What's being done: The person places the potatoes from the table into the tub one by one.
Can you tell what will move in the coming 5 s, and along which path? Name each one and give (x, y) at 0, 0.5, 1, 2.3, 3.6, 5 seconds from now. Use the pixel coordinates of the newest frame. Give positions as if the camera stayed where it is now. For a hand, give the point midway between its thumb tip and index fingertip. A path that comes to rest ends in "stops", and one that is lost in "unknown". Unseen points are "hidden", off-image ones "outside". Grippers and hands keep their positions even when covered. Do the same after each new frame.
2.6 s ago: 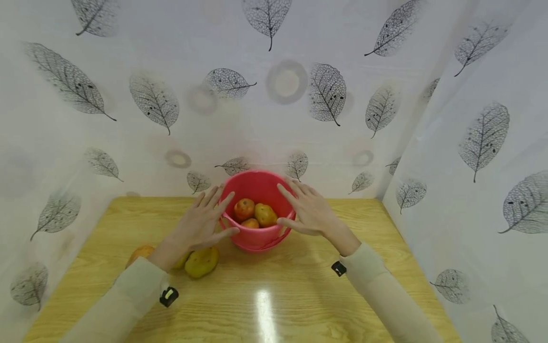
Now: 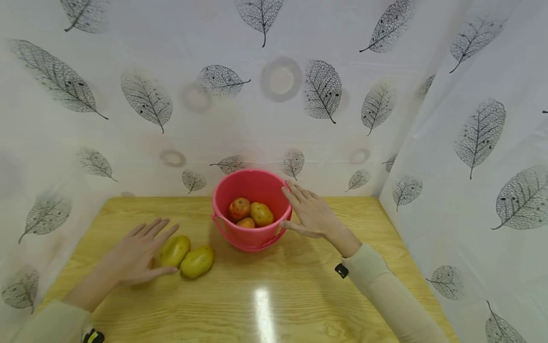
orange-tan potato: (137, 261) (137, 261) (137, 261) (138, 269) (167, 238) (208, 211)
left hand: (176, 247) (159, 257) (155, 264) (147, 264) (177, 232) (219, 207)

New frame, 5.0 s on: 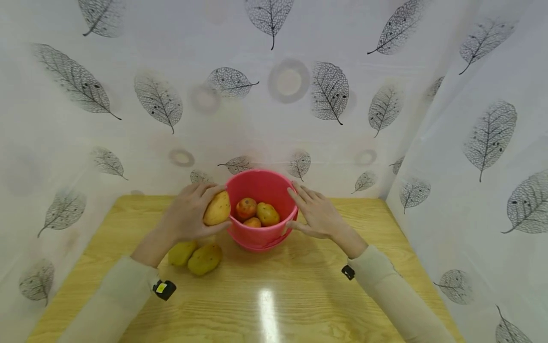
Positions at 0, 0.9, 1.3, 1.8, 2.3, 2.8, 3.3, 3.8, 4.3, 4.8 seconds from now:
orange-tan potato: (217, 209) (242, 199) (248, 199) (253, 202) (254, 204) (268, 223) stops
left hand: (226, 206) (252, 200) (257, 200) (261, 202) (262, 204) (262, 205) (265, 211) (253, 217) (234, 223) (215, 224)

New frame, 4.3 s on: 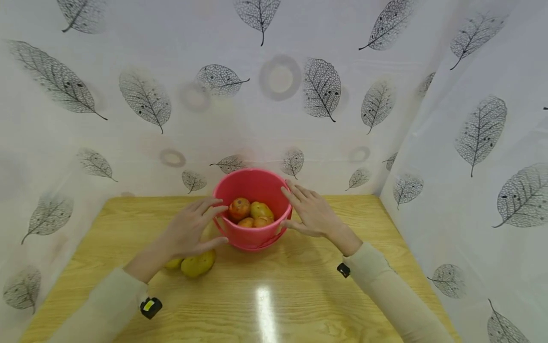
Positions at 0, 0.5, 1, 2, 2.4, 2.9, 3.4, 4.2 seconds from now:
left hand: (227, 223) (206, 226) (191, 237) (188, 253) (188, 256) (183, 256) (179, 256) (174, 256)

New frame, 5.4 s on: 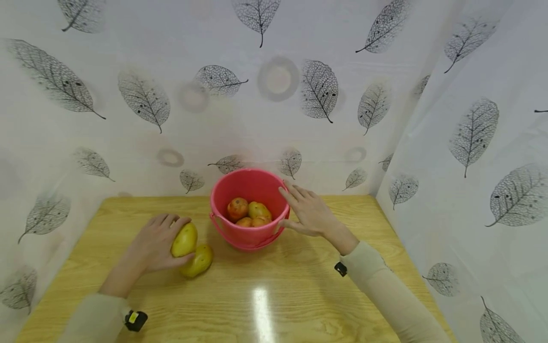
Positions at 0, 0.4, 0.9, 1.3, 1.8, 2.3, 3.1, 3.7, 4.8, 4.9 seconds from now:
yellow potato: (184, 240) (189, 231) (197, 216) (206, 209) (217, 204) (229, 202) (241, 201) (243, 204) (241, 216) (241, 216)
left hand: (190, 237) (196, 228) (204, 215) (213, 208) (224, 202) (237, 200) (247, 200) (249, 205) stops

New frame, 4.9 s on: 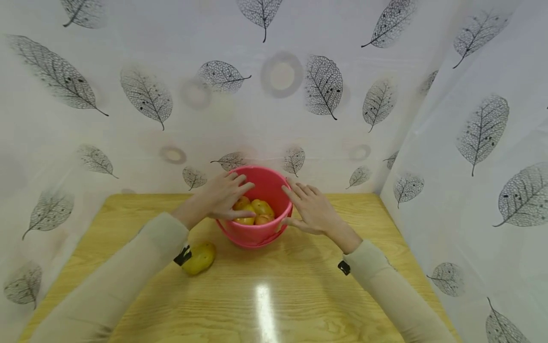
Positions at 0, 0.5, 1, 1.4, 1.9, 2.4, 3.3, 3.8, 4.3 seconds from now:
left hand: (253, 201) (248, 204) (233, 213) (223, 220) (209, 228) (206, 246) (209, 253) stops

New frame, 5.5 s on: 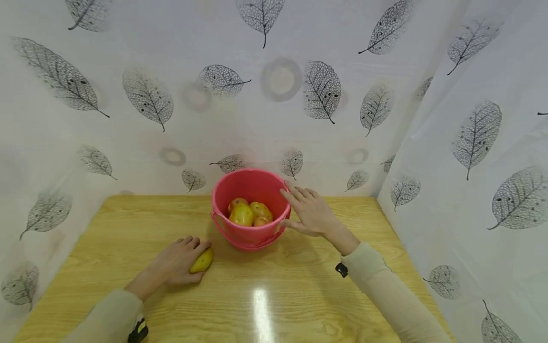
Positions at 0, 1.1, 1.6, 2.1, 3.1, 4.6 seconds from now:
yellow potato with dark spots: (200, 261) (192, 252) (186, 238) (185, 224) (216, 200) (254, 197)
left hand: (206, 259) (198, 250) (192, 237) (191, 222) (222, 200) (259, 199)

